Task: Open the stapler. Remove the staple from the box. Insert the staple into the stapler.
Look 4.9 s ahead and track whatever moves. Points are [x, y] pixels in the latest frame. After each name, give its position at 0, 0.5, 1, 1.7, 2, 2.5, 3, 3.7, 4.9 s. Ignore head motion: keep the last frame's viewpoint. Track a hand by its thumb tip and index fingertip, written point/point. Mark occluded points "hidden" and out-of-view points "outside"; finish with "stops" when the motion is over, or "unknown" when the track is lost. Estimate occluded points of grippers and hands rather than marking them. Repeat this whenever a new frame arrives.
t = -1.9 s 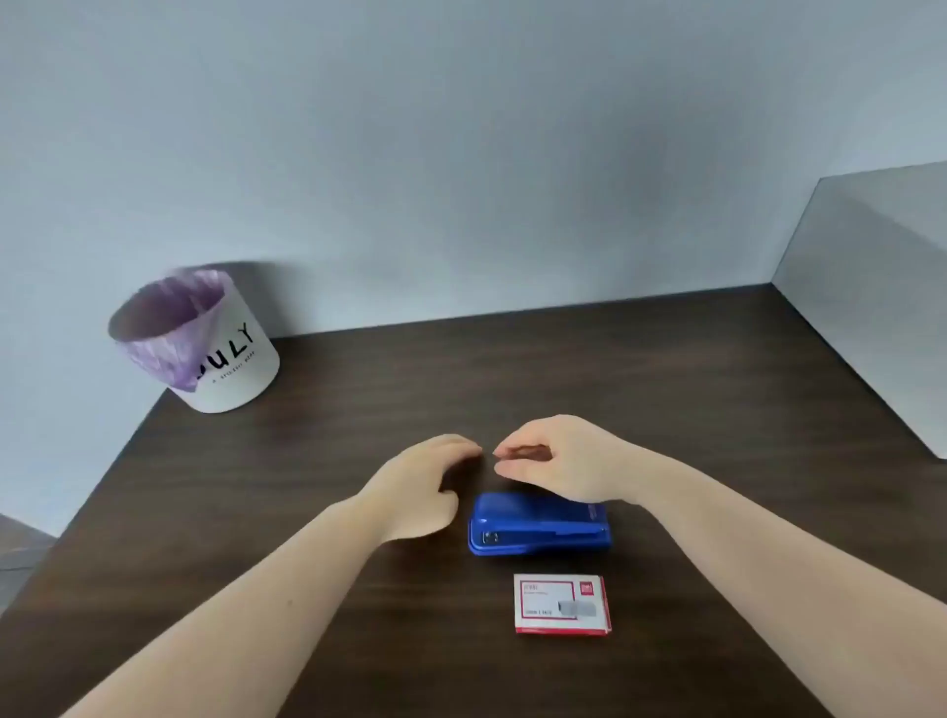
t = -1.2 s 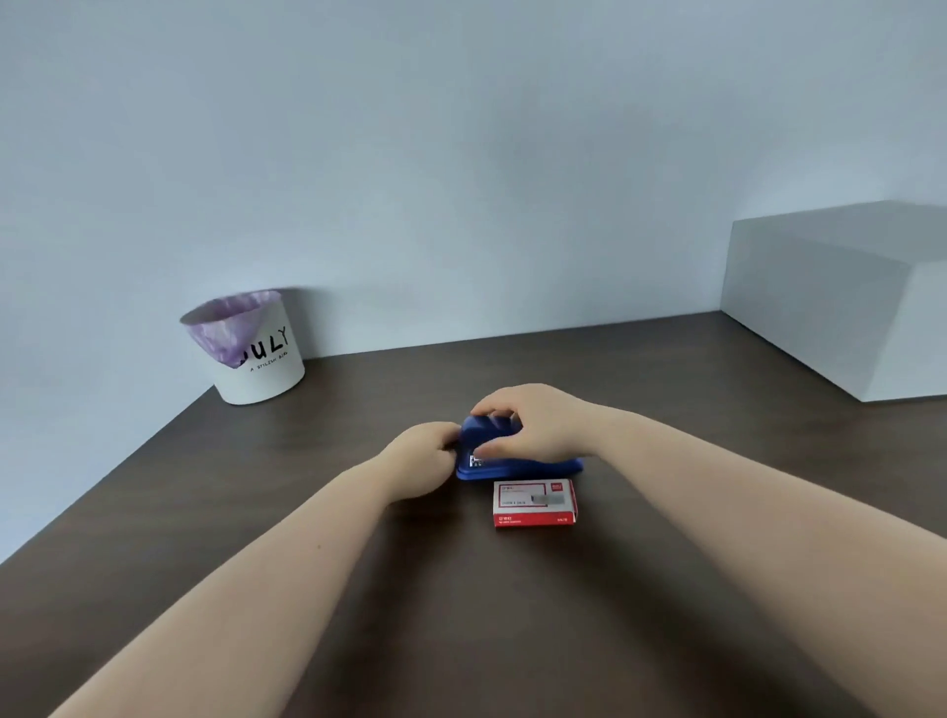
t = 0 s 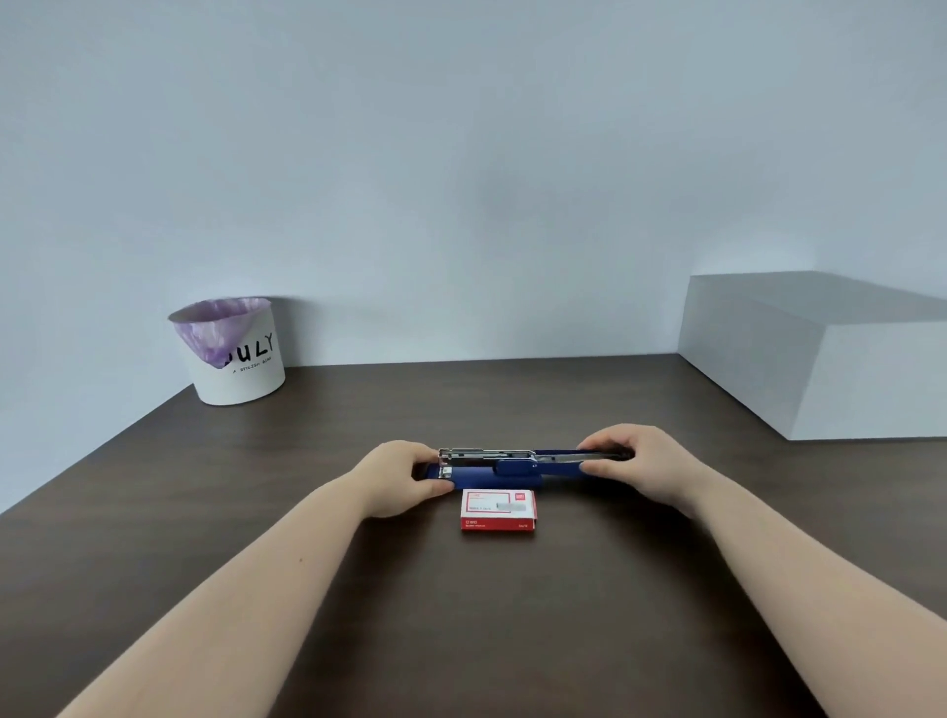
red and white staple box: [497, 509] [497, 509] [497, 509] [484, 500] [471, 501] [479, 502] [477, 502] [483, 507] [493, 510]
silver strip of staples: hidden hidden hidden hidden [512, 510] [518, 514] [528, 486] [526, 480] [494, 438]
left hand: [450, 481]/[444, 474] [447, 468]/[434, 423] [500, 538]/[488, 484] [481, 522]/[475, 483] [468, 522]/[466, 486] [477, 524]/[473, 486] [473, 524]/[469, 487] [484, 533]/[476, 493] [432, 451]/[436, 447]
right hand: [583, 465]/[577, 451] [570, 447]/[574, 428] [528, 537]/[519, 486] [539, 520]/[539, 491] [550, 522]/[548, 490] [523, 511]/[514, 499] [544, 493]/[541, 491] [535, 492]/[538, 486] [508, 448]/[507, 441]

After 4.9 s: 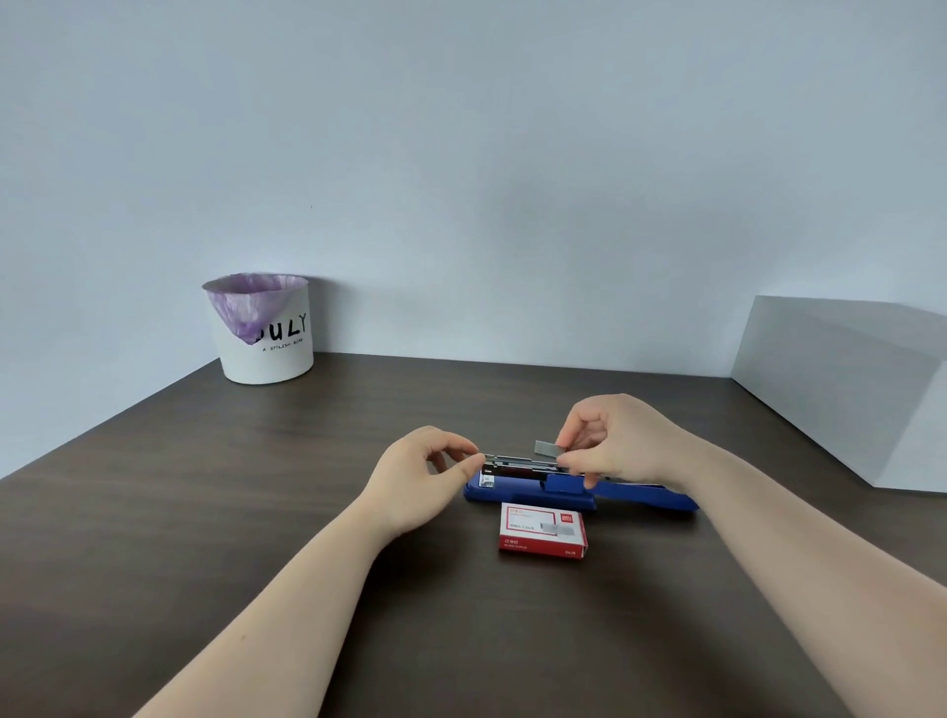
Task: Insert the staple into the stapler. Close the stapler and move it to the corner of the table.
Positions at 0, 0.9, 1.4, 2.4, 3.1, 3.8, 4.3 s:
blue stapler: [550, 484] [544, 487] [544, 486] [539, 485] [545, 481] [529, 472] [574, 453]
silver strip of staples: [549, 449] [544, 460] [534, 462] [516, 461] hidden hidden hidden
left hand: [478, 457]/[482, 453] [487, 489]/[492, 459] [484, 493]/[493, 465] [480, 489]/[490, 464] [480, 490]/[488, 467] [480, 487]/[482, 462] [497, 428]/[490, 424]
right hand: [565, 462]/[564, 454] [559, 463]/[552, 458] [547, 461]/[539, 459] [530, 458]/[518, 448] [616, 475]/[624, 435] [540, 472]/[532, 446] [608, 459]/[606, 456]

